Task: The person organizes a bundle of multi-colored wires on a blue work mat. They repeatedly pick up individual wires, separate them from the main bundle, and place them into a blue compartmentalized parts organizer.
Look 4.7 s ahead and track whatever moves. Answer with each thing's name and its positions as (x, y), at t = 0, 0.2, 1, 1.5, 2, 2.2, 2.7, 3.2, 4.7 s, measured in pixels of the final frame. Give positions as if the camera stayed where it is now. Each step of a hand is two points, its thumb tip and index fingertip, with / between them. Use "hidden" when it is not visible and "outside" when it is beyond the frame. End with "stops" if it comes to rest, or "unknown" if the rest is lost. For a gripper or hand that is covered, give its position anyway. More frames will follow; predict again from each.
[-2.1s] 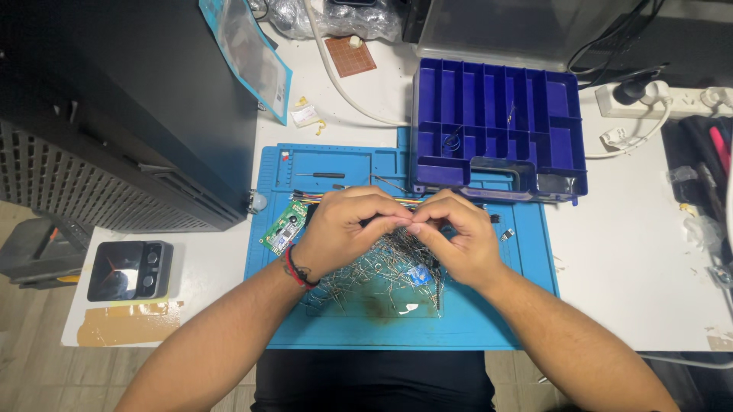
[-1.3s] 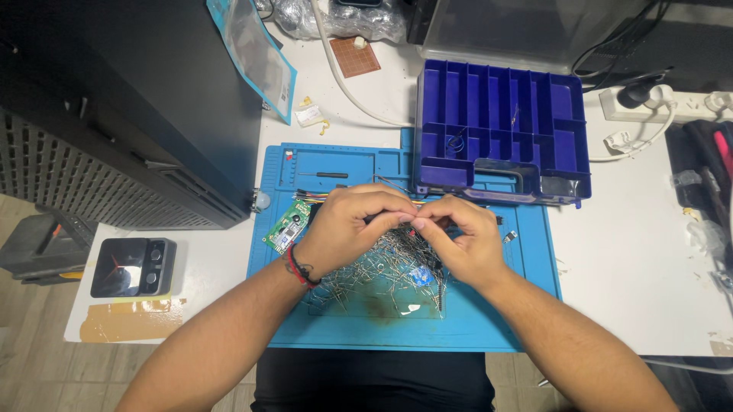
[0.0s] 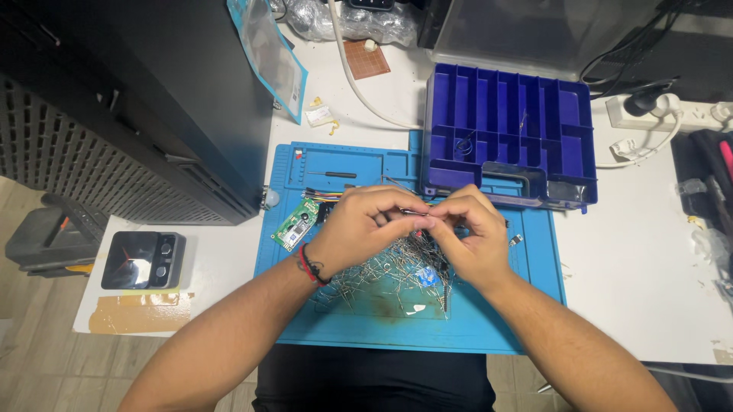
thin metal-leaded component: (421, 214) (426, 214) (422, 215) (425, 216) (424, 215) (423, 215) (423, 216) (425, 217) (529, 112)
left hand: (423, 219)/(429, 210) (419, 218)/(428, 213) (419, 218)/(416, 215) (420, 217)/(427, 213) (419, 217)/(426, 214) (420, 217)/(427, 213) (420, 216)/(427, 215) (417, 216)/(426, 215) (399, 189)/(402, 185)
right hand: (426, 215)/(432, 212) (421, 216)/(428, 212) (426, 215)/(430, 214) (424, 216)/(429, 213) (423, 217)/(425, 214) (422, 218)/(424, 215) (422, 219)/(426, 217) (421, 220)/(425, 216) (530, 132)/(534, 124)

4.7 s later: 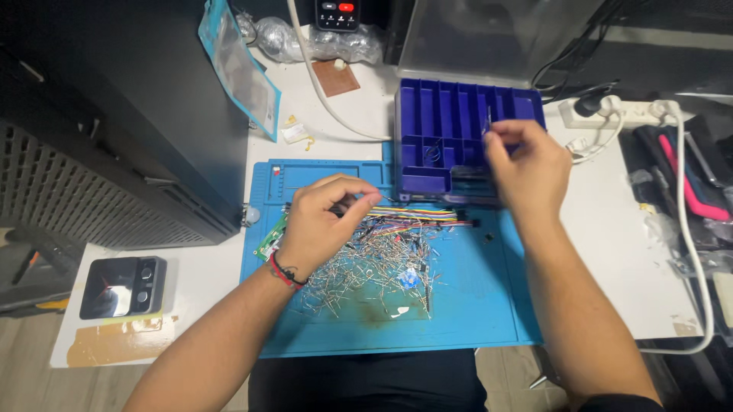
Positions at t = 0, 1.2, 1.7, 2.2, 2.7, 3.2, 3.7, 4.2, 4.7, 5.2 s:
small blue resistor with wire leads: hidden hidden hidden (399, 223) (402, 221) (403, 223) (403, 223) (487, 146) (495, 141) (503, 136)
left hand: (375, 197)/(377, 192) (374, 206)/(368, 212) (383, 233)/(374, 235) (393, 224)/(399, 219) (397, 227)/(400, 219) (399, 224)/(405, 225) (396, 228)/(404, 226) (375, 202)/(377, 202) (381, 207)/(379, 208) (376, 260)/(370, 243)
right hand: (492, 137)/(494, 129) (379, 267)/(386, 251) (388, 255)/(389, 251) (399, 237)/(400, 227) (402, 227)/(406, 221) (405, 226)/(405, 222) (402, 227)/(405, 224) (491, 147)/(492, 144) (520, 124)/(526, 118) (443, 192)/(439, 190)

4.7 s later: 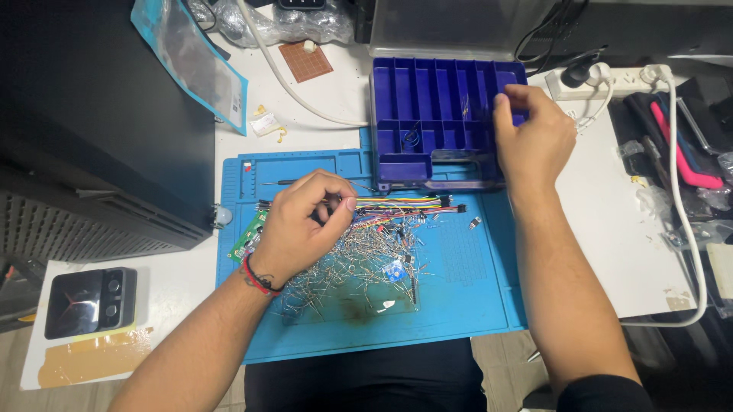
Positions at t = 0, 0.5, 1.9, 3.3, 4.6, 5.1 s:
left hand: (352, 201)/(351, 202) (355, 256)/(347, 239) (351, 224)/(341, 230) (368, 225)/(366, 223) (370, 220)/(374, 214) (369, 218)/(373, 214)
right hand: (500, 100)/(506, 93) (420, 180)/(415, 178) (366, 244)/(372, 243) (373, 224)/(379, 224) (381, 213)/(380, 216) (380, 215)/(377, 215)

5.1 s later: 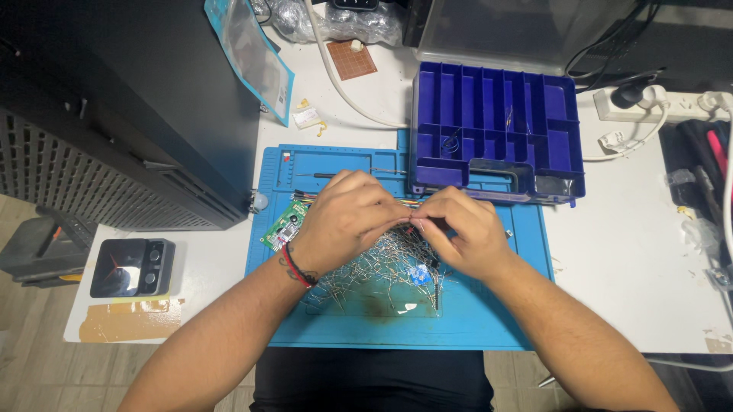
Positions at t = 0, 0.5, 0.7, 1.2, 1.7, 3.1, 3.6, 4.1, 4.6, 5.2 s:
small dark component with wire leads: (411, 217) (413, 216) (412, 216) (417, 208) (410, 202) (414, 208) (411, 206) (412, 207) (412, 214) (415, 219)
left hand: (405, 218)/(410, 214) (399, 213)/(411, 212) (398, 216)/(408, 216) (394, 206)/(403, 208) (399, 205)/(405, 197) (407, 213)/(413, 205) (403, 213)/(407, 206) (401, 214)/(407, 207) (402, 216)/(408, 213) (408, 221)/(414, 216)
right hand: (415, 216)/(413, 216) (418, 214)/(415, 215) (417, 213)/(413, 216) (433, 207)/(430, 212) (421, 201)/(416, 200) (422, 208)/(419, 206) (419, 208)/(422, 204) (419, 205)/(418, 206) (419, 209)/(418, 208) (417, 212)/(418, 213)

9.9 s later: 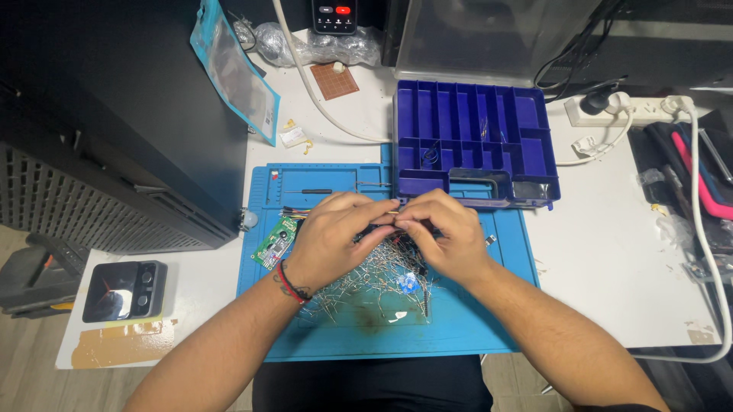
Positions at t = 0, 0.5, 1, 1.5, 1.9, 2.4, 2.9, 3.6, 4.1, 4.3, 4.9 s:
small dark component with wire leads: (393, 220) (392, 223) (392, 228) (392, 227) (392, 226) (400, 215) (399, 221) (391, 213) (477, 126) (494, 118) (481, 127)
left hand: (387, 227)/(396, 204) (381, 222)/(393, 211) (386, 226)/(395, 224) (388, 227)/(392, 224) (387, 227)/(392, 225) (380, 218)/(387, 213) (392, 226)/(399, 218) (386, 221)/(390, 216) (381, 215)/(383, 192) (382, 215)/(385, 196) (364, 223)/(374, 220)
right hand: (400, 217)/(399, 219) (397, 222)/(394, 223) (394, 226)/(393, 229) (395, 225)/(393, 228) (395, 224)/(393, 225) (414, 211)/(411, 213) (400, 220)/(398, 220) (404, 214)/(402, 212) (495, 140)/(498, 146) (505, 133)/(512, 135) (470, 161)/(486, 146)

